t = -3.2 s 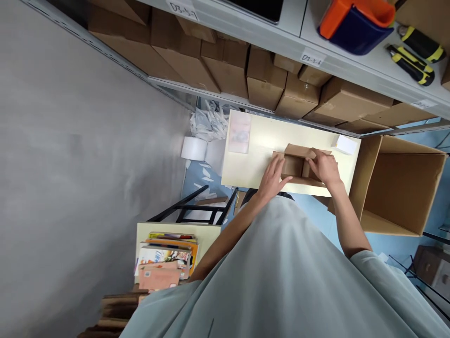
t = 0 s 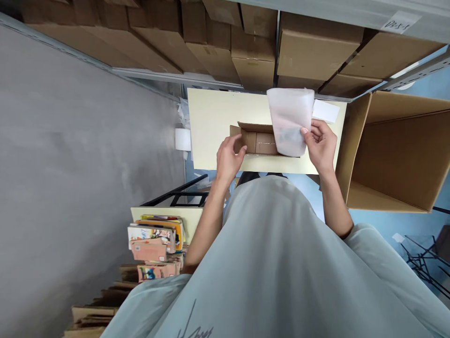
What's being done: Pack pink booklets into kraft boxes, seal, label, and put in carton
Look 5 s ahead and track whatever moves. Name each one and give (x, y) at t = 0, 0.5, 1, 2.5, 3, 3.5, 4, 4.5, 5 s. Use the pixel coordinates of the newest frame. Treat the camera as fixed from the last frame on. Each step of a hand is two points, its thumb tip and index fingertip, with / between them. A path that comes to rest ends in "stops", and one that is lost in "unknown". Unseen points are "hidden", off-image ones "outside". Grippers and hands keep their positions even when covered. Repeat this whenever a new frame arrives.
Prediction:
pink booklet in white sleeve: (290, 121) (256, 144) (258, 143) hidden hidden hidden hidden hidden hidden
left hand: (247, 147)/(245, 138) (247, 160)/(245, 145) (247, 163)/(243, 148) (245, 143)/(247, 139) (245, 140)/(244, 136) (243, 132)/(243, 130) (242, 103)/(242, 98) outside (203, 27)/outside
right hand: (302, 129)/(300, 124) (268, 143)/(266, 141) (271, 146)/(267, 142) (285, 144)/(285, 143) (283, 143)/(286, 141) (282, 135)/(282, 133) (274, 105)/(274, 104) outside (237, 14)/outside

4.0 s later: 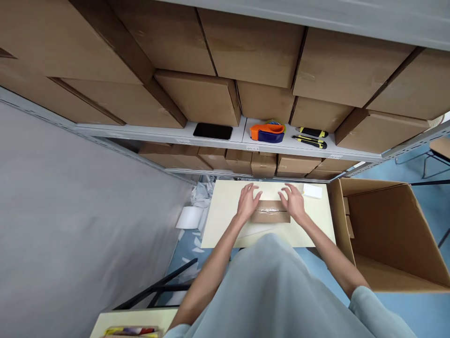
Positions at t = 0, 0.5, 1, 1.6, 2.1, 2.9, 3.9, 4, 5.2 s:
orange and blue tape dispenser: (268, 132) (267, 131) (269, 148) (275, 225) (274, 232) (272, 235) (275, 206) (274, 207) (274, 211)
left hand: (260, 192)/(259, 189) (266, 142)/(267, 136) (253, 171)/(254, 162) (252, 224)/(256, 220) (252, 231)/(257, 228) (250, 232)/(251, 232) (247, 210)/(247, 211) (247, 211)/(247, 212) (253, 212)/(253, 213)
right hand: (280, 192)/(280, 191) (267, 140)/(270, 133) (264, 161)/(272, 152) (271, 239)/(276, 231) (269, 250)/(279, 242) (265, 251)/(272, 240) (264, 215)/(281, 212) (264, 215)/(281, 211) (265, 217)/(276, 213)

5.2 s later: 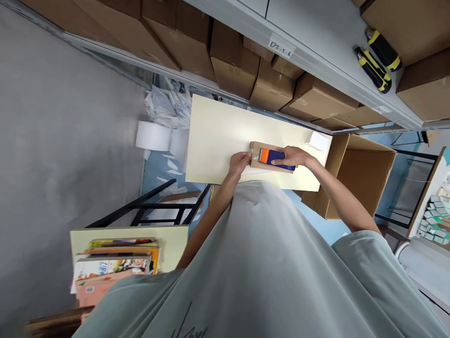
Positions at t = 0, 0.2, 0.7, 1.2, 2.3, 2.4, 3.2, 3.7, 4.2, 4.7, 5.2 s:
orange and blue tape dispenser: (276, 158) (274, 158) (275, 160) (280, 162) (309, 165) (310, 163) (333, 138) (322, 4) (315, 13) (316, 23) (316, 23)
left hand: (250, 154)/(250, 155) (251, 155)/(248, 152) (265, 174)/(255, 142) (262, 170)/(260, 140) (266, 168)/(258, 140) (267, 168)/(258, 139) (318, 169)/(343, 142) (296, 70)/(324, 11) (296, 71)/(323, 14) (272, 160)/(269, 140) (277, 174)/(275, 158)
right hand: (270, 165)/(282, 163) (269, 165)/(280, 163) (267, 168)/(280, 164) (271, 172)/(281, 165) (304, 169)/(309, 168) (301, 169)/(303, 166) (330, 147)/(330, 139) (321, 37)/(321, 21) (310, 37)/(316, 24) (299, 152)/(295, 139) (283, 169)/(288, 156)

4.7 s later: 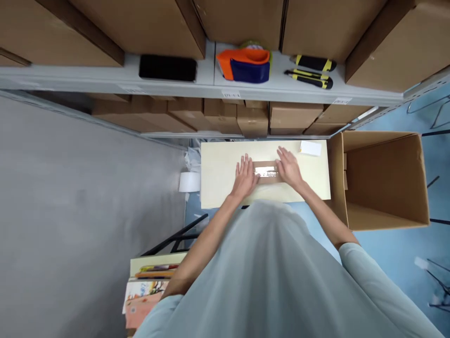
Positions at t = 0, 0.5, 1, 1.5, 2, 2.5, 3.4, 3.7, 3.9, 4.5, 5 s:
left hand: (258, 174)/(252, 157) (270, 186)/(266, 171) (273, 188)/(270, 173) (264, 182)/(253, 168) (257, 170)/(250, 167) (254, 171)/(242, 162) (256, 179)/(245, 165) (254, 175)/(250, 165) (258, 186)/(247, 166) (255, 184)/(246, 169) (246, 170)/(246, 177)
right hand: (277, 159)/(273, 149) (275, 180)/(279, 167) (273, 174)/(283, 163) (282, 165)/(284, 158) (276, 170)/(286, 163) (277, 171)/(286, 160) (279, 176)/(286, 163) (277, 176)/(285, 165) (274, 185)/(284, 165) (277, 182)/(285, 166) (275, 167)/(276, 168)

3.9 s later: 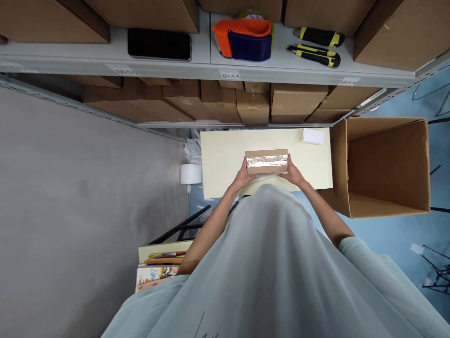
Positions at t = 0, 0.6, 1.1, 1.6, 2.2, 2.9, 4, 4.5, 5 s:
left hand: (260, 174)/(248, 155) (256, 172)/(247, 157) (247, 159)/(248, 166) (246, 159)/(247, 165) (249, 163)/(247, 159) (248, 167)/(250, 162) (251, 165)/(249, 160) (298, 137)/(298, 131) (302, 142)/(300, 138)
right hand: (276, 174)/(286, 153) (279, 170)/(287, 154) (277, 155)/(277, 157) (279, 153)/(277, 153) (284, 158)/(285, 162) (290, 174)/(290, 175) (301, 164)/(298, 163) (305, 140)/(302, 138) (305, 142)/(299, 142)

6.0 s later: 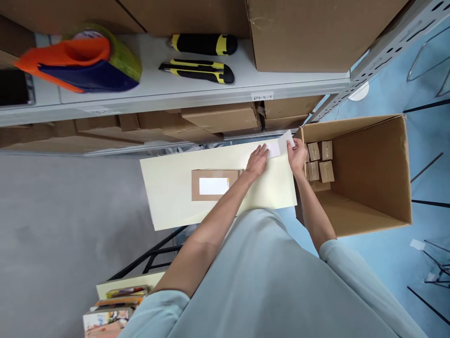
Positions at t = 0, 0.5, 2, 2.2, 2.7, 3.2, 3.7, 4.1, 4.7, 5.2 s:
white adhesive label: (285, 142) (289, 146) (212, 196) (183, 207) (153, 224) (143, 237) (164, 229) (158, 228) (156, 222) (126, 227)
white label backing paper: hidden hidden hidden hidden hidden hidden hidden hidden (140, 220) (41, 208)
left hand: (264, 163)/(269, 151) (270, 162)/(277, 150) (202, 196)/(210, 194) (172, 208)/(186, 205) (128, 232)/(143, 225) (118, 251)/(130, 245) (144, 246)/(148, 243) (167, 235)/(171, 234) (133, 222)/(137, 221) (21, 220)/(27, 222)
right hand: (289, 141)/(289, 141) (299, 142)/(296, 149) (226, 210)/(227, 207) (198, 217)/(205, 210) (177, 226)/(176, 223) (175, 232)/(167, 233) (192, 221)/(186, 222) (172, 231)/(174, 231) (183, 221)/(184, 224) (135, 230)/(146, 229)

